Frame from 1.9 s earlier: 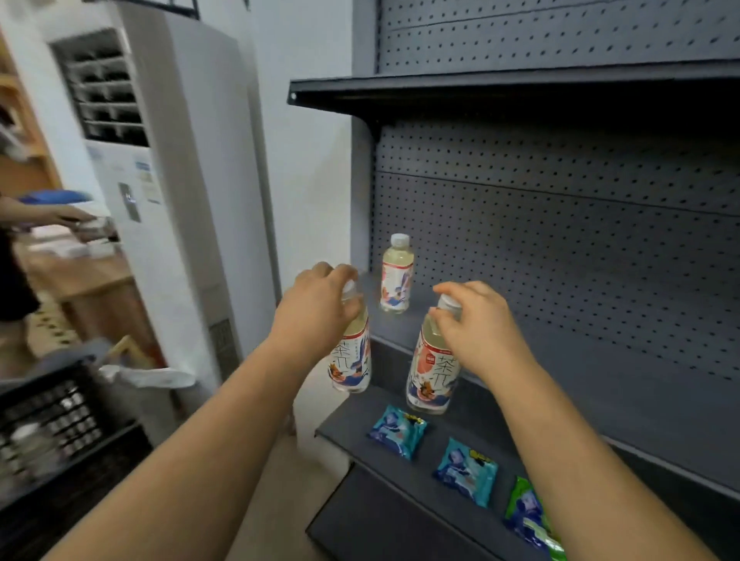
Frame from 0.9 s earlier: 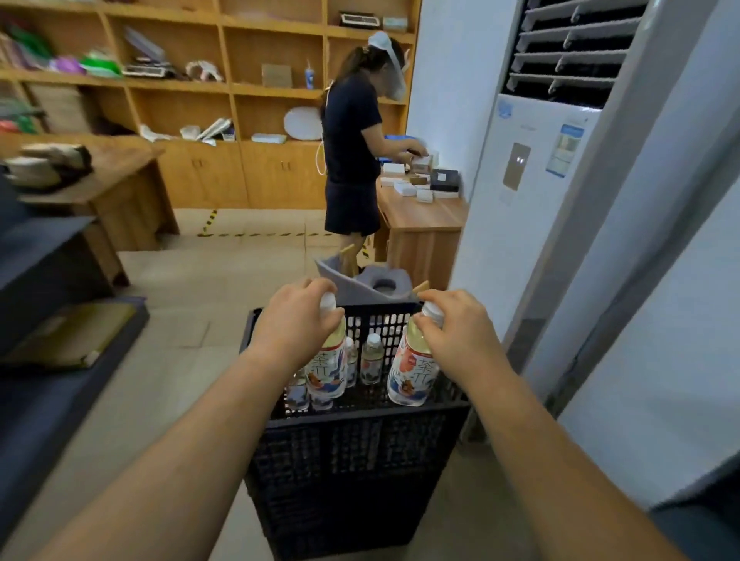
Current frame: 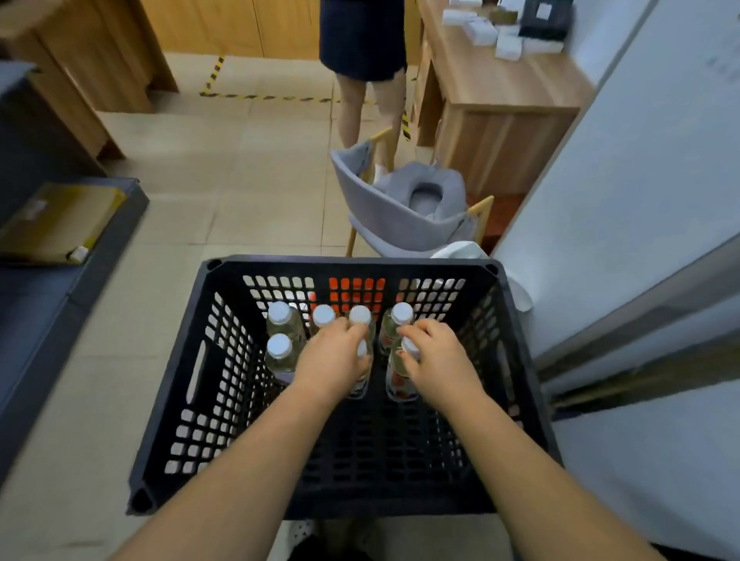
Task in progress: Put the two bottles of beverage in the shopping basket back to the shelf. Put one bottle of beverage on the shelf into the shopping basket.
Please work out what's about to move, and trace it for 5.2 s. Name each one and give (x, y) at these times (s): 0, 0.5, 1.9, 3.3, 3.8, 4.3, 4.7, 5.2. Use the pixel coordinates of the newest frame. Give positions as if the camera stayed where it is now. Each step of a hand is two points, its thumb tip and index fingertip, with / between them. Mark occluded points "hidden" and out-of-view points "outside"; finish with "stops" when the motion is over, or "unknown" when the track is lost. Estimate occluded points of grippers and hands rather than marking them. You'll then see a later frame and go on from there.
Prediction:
tea bottle with white cap: (402, 371) (386, 356) hidden hidden hidden hidden hidden (387, 363)
left hand: (367, 353)/(362, 334) (366, 348)/(359, 333) (604, 532)/(613, 417) unknown
right hand: (400, 352)/(400, 328) (390, 351)/(386, 337) outside unknown

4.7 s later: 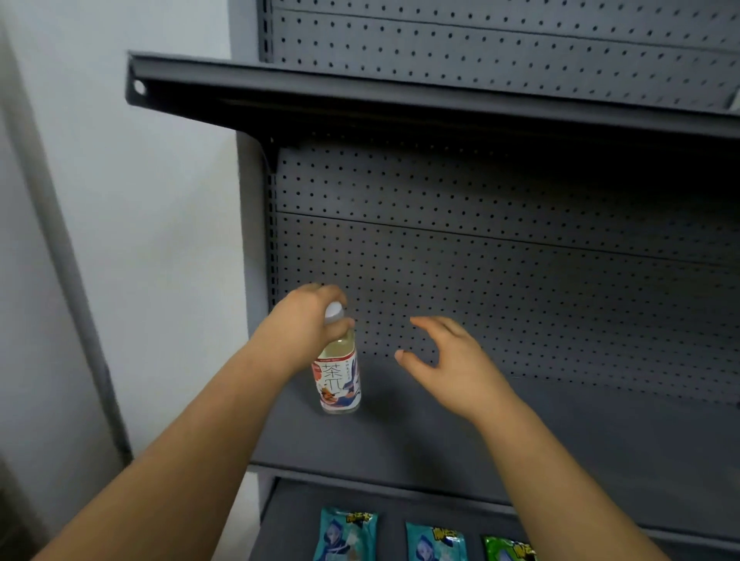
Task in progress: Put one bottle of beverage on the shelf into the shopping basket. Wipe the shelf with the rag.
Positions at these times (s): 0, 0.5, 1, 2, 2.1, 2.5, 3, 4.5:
tea bottle with white cap: (336, 364) outside hidden hidden hidden hidden hidden hidden
left hand: (353, 318)/(343, 301) outside/(18, 538) unknown
right hand: (399, 347)/(410, 313) outside/(192, 472) unknown

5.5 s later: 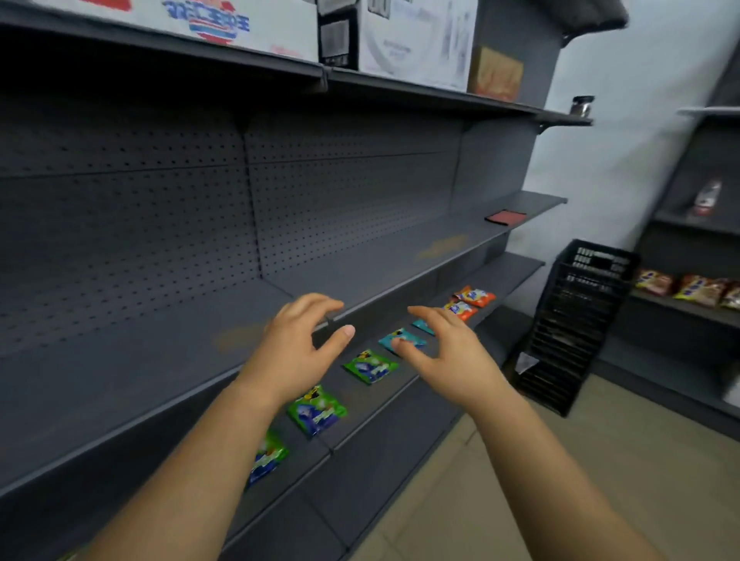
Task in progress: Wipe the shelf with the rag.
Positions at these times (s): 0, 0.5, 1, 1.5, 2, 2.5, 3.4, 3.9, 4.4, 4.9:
pink rag with black trim: (505, 217) (505, 217) (505, 217) (505, 217) (505, 217) (505, 217) (505, 217) (502, 218) (488, 222) (479, 226)
left hand: (349, 326)/(344, 306) (499, 264)/(487, 257) (535, 236)/(525, 231) (547, 216)/(541, 212) (544, 206)/(536, 203) (516, 204)/(507, 201) (508, 218)/(497, 217) (504, 217)/(493, 215) (490, 221)/(479, 219) (485, 225)/(471, 223)
right hand: (394, 339)/(406, 306) (520, 282)/(528, 264) (553, 242)/(559, 231) (564, 217)/(566, 210) (556, 207)/(554, 200) (524, 205)/(518, 200) (512, 214)/(501, 210) (510, 215)/(499, 211) (496, 219)/(485, 214) (486, 225)/(475, 220)

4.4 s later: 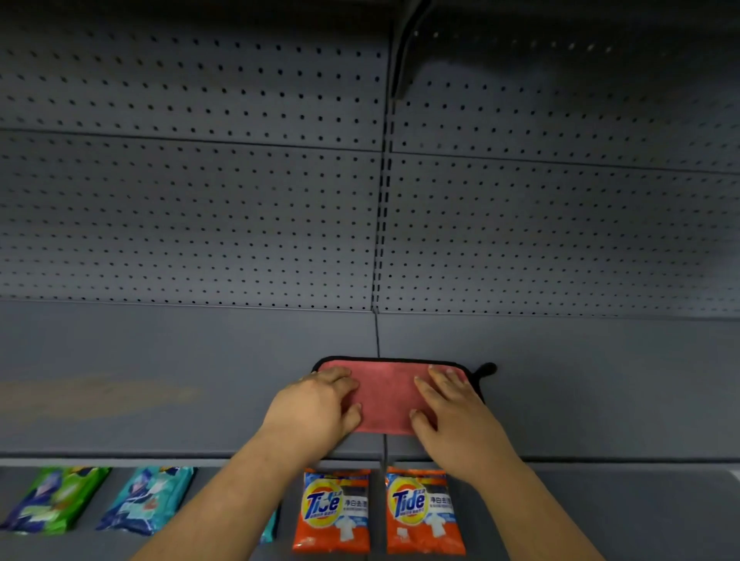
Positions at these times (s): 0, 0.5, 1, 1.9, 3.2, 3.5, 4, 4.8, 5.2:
pink rag with black trim: (391, 394) (323, 393) (252, 388) (196, 384) (215, 395) (290, 390) (173, 362) (164, 348) (23, 368)
left hand: (363, 398)/(362, 371) (306, 404)/(302, 371) (223, 393)/(232, 359) (165, 386)/(182, 356) (193, 400)/(205, 367) (278, 391)/(283, 360) (146, 365)/(159, 339) (135, 348)/(152, 322) outside/(12, 343)
right hand: (412, 402)/(416, 364) (331, 404)/(343, 367) (246, 403)/(284, 362) (198, 399)/(236, 359) (210, 405)/(264, 372) (288, 401)/(329, 364) (175, 365)/(200, 336) (163, 350)/(195, 326) (16, 372)/(63, 342)

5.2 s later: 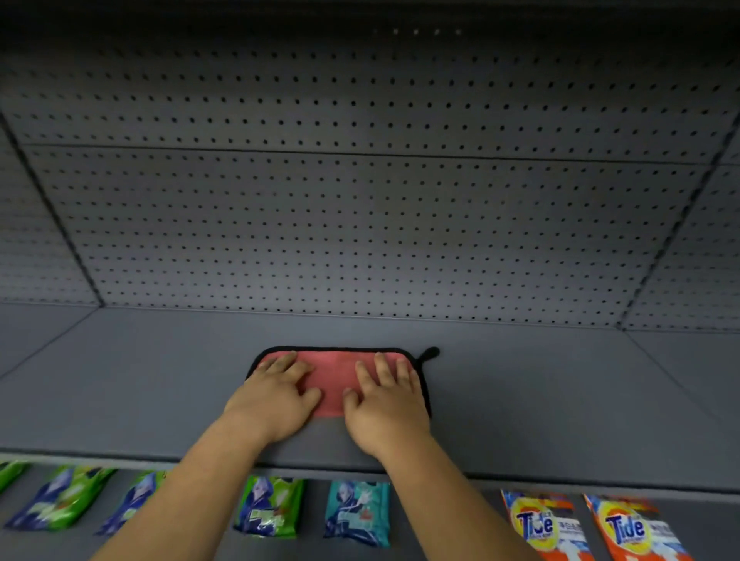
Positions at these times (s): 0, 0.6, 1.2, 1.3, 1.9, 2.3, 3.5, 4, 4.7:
pink rag with black trim: (334, 382) (397, 422) (250, 412) (275, 411) (453, 421) (347, 420) (505, 414) (388, 392) (261, 387)
left hand: (322, 384)/(314, 357) (376, 432)/(370, 391) (235, 413)/(241, 374) (262, 414)/(263, 373) (438, 428)/(423, 384) (328, 434)/(324, 384) (497, 422)/(476, 380) (375, 400)/(362, 362) (244, 389)/(241, 355)
right hand: (349, 387)/(360, 357) (417, 424)/(428, 386) (265, 415)/(290, 376) (291, 416)/(314, 377) (474, 427)/(483, 389) (364, 430)/(384, 384) (529, 421)/(541, 388) (405, 394)/(420, 363) (276, 390)/(304, 357)

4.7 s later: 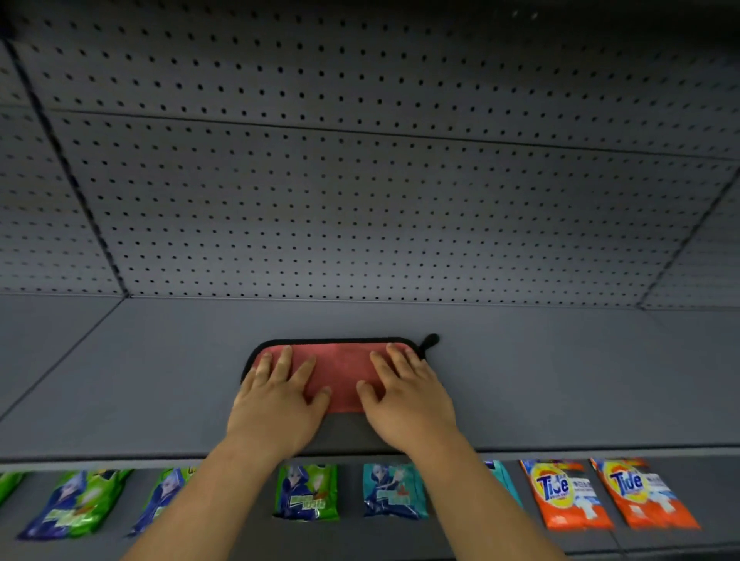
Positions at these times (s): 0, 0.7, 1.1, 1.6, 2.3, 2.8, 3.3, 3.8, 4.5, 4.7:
pink rag with black trim: (339, 376) (352, 409) (136, 390) (222, 368) (163, 331) (276, 337) (344, 363) (157, 387) (65, 380) (77, 384)
left hand: (328, 379)/(311, 344) (334, 419)/(324, 373) (104, 398)/(115, 358) (206, 371)/(205, 334) (148, 332)/(144, 306) (265, 340)/(257, 312) (331, 367)/(326, 336) (132, 393)/(145, 352) (38, 384)/(52, 344) (47, 391)/(64, 350)
right hand: (360, 378)/(374, 344) (373, 415)/(394, 376) (149, 394)/(192, 353) (239, 369)/(273, 338) (170, 331)/(204, 305) (291, 336)/(319, 311) (361, 367)/(384, 337) (166, 391)/(213, 355) (77, 380)/(132, 344) (85, 388)/(143, 351)

